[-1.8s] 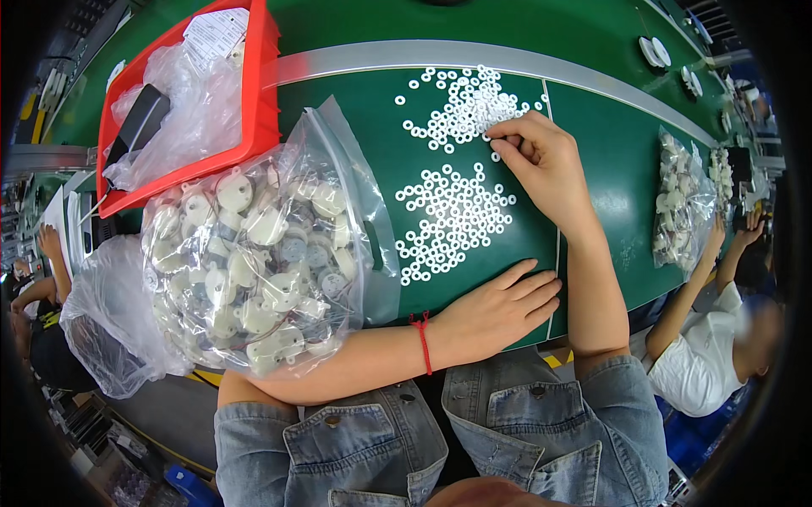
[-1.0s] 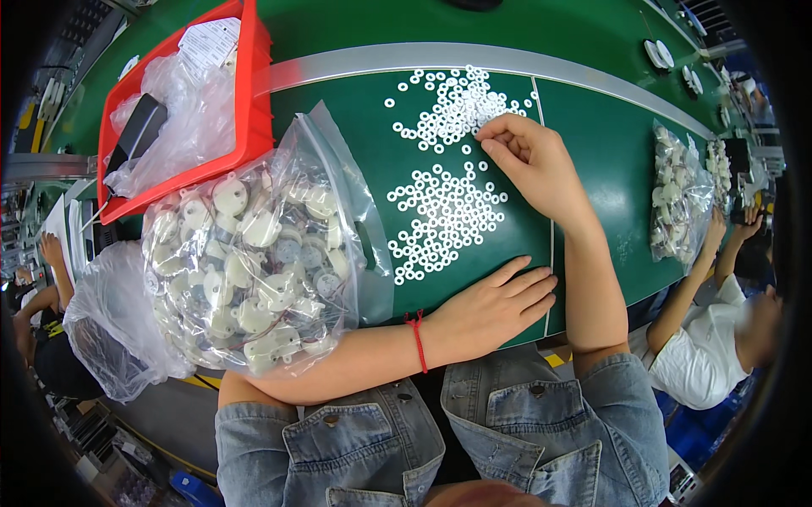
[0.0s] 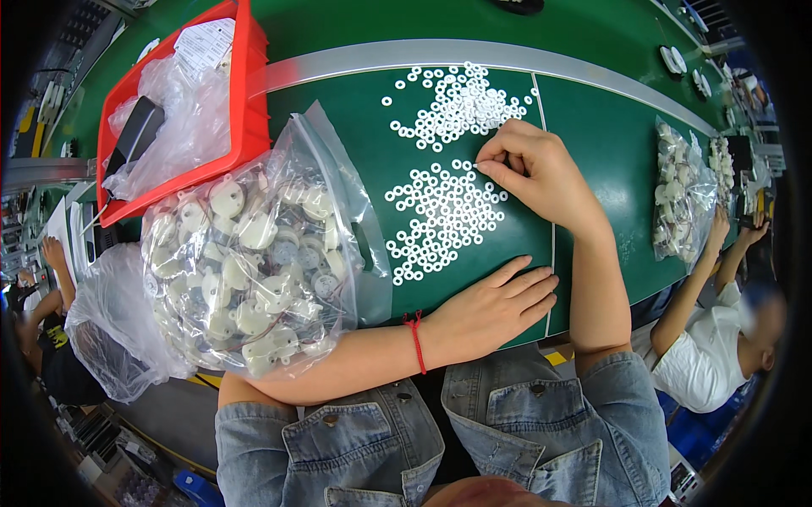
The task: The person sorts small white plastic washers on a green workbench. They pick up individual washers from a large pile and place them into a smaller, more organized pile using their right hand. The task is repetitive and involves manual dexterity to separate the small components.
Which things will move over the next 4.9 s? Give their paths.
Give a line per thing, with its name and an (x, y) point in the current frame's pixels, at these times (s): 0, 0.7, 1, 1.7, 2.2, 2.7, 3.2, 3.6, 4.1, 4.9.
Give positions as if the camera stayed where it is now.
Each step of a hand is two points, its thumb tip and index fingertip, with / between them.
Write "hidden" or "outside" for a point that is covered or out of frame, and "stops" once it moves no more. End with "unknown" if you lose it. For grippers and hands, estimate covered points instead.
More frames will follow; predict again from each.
small white plastic washer: hidden (475, 128) (479, 130) (480, 163) (480, 163) hidden hidden hidden hidden hidden
small white plastic washer: hidden hidden hidden (491, 131) (491, 131) (482, 166) (481, 167) (481, 167) hidden hidden
small white plastic washer: hidden hidden hidden hidden hidden hidden (502, 130) (494, 156) hidden hidden
small white plastic washer: hidden hidden hidden hidden hidden hidden hidden hidden (497, 149) (484, 163)
right hand: (485, 171)/(485, 158) (477, 139)/(479, 124) (480, 140)/(482, 132) (504, 134)/(500, 128) (503, 143)/(498, 128) (503, 162)/(495, 153) (513, 138)/(506, 127) (508, 153)/(504, 142) (505, 148)/(514, 150) (508, 138)/(513, 133)

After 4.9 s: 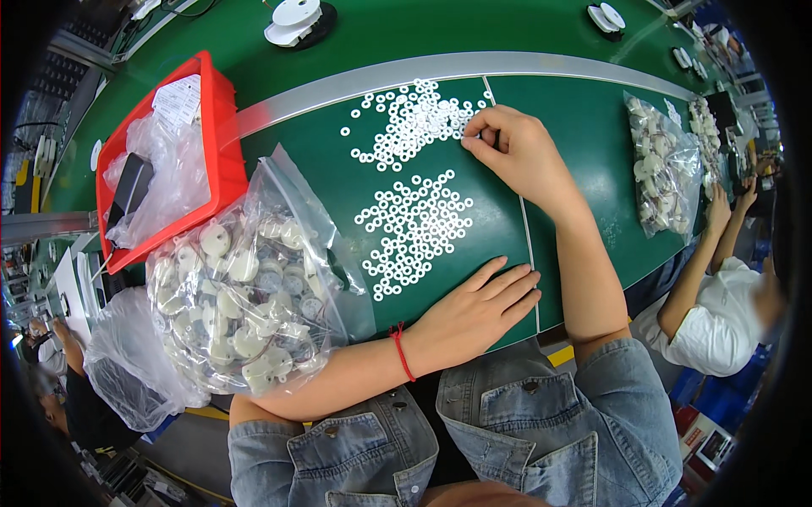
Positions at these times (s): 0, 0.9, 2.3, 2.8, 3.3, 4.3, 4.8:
small white plastic washer: (464, 139) (469, 166) hidden hidden hidden hidden hidden
small white plastic washer: hidden (477, 130) (459, 159) (459, 159) (459, 159) hidden hidden
small white plastic washer: hidden hidden hidden hidden hidden (470, 126) (462, 169)
right hand: (471, 145)/(475, 139) (483, 132)/(488, 127) (474, 136)/(470, 125) (468, 143)/(467, 134) (476, 144)/(475, 141) (478, 134)/(477, 127) (476, 155)/(469, 150)

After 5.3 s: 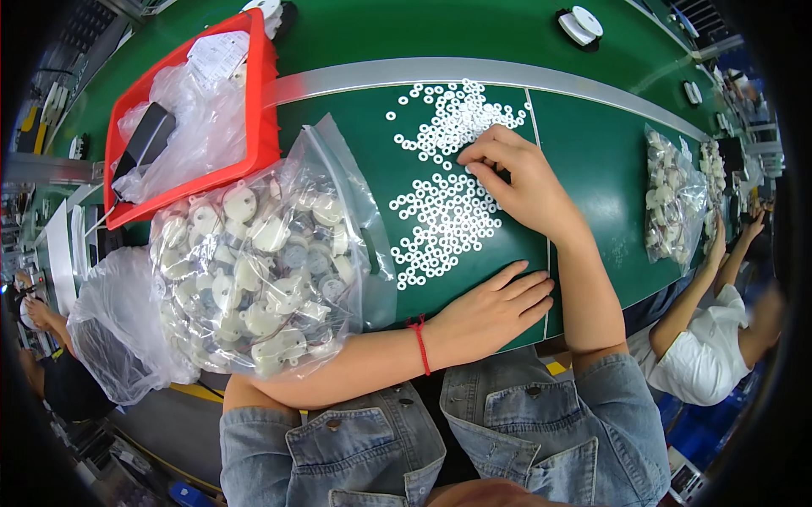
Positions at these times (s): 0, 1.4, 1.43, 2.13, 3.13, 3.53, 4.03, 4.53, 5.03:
right hand: (474, 168)/(466, 162) (457, 157)/(458, 155) (455, 155)/(457, 152) (431, 167)/(437, 162) (423, 145)/(425, 140) (433, 145)/(430, 137) (421, 154)/(428, 149) (443, 146)/(441, 140) (449, 155)/(441, 148)

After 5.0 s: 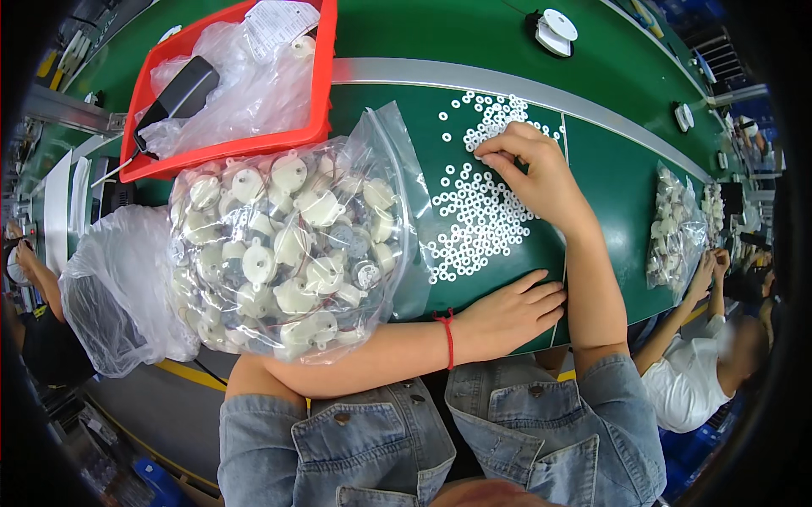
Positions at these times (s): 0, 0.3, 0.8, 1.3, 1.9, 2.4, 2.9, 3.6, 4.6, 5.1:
right hand: (486, 162)/(480, 155) (501, 162)/(492, 153) (492, 172)/(493, 160) (499, 163)/(502, 161) (508, 171)/(503, 166) (494, 165)/(487, 158) (494, 170)/(489, 162) (488, 169)/(491, 161) (486, 158)/(482, 151) (485, 158)/(479, 150)

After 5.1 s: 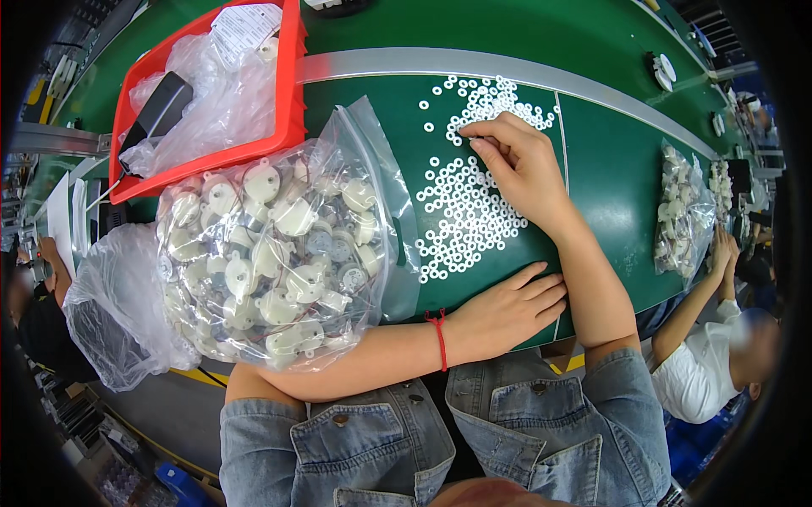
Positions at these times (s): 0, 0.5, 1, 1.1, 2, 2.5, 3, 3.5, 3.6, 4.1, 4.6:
small white plastic washer: (429, 127) (429, 127) (429, 127) (429, 127) (429, 127) (426, 127) (434, 131) (427, 147) stops
right hand: (474, 146)/(467, 137) (461, 152)/(470, 149) (464, 142)/(465, 134) (459, 138)/(461, 131) (455, 138)/(457, 135) (432, 132)/(437, 125) (441, 133)/(443, 131) (470, 127)/(471, 125) (472, 126)/(471, 126) (472, 139)/(468, 135) (462, 135)/(464, 133)

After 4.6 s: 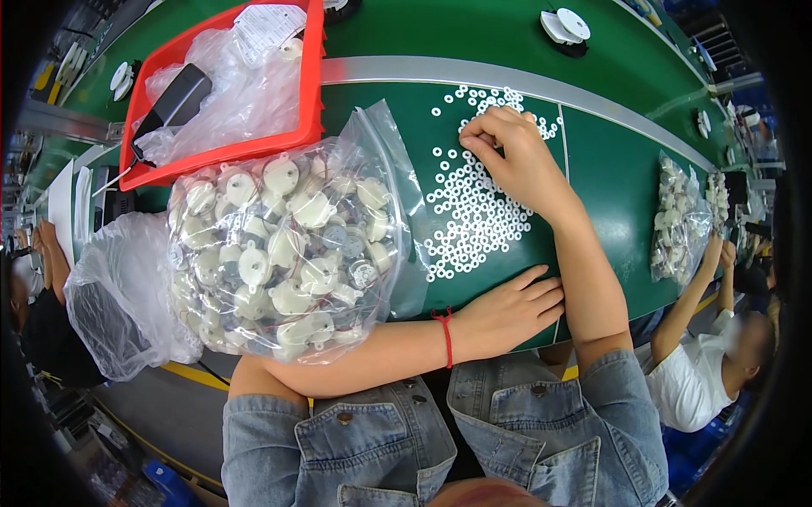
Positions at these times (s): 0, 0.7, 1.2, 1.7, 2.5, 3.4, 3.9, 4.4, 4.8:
small white plastic washer: hidden hidden hidden hidden hidden (484, 145) (488, 158) (484, 164) (484, 164)
right hand: (469, 143)/(471, 141) (465, 148)/(471, 147) (473, 129)/(476, 129) (472, 133)/(470, 132) (472, 130)/(467, 130) (487, 154)/(490, 152) (497, 156)/(500, 156) (503, 150)/(500, 144) (509, 151)/(504, 147)

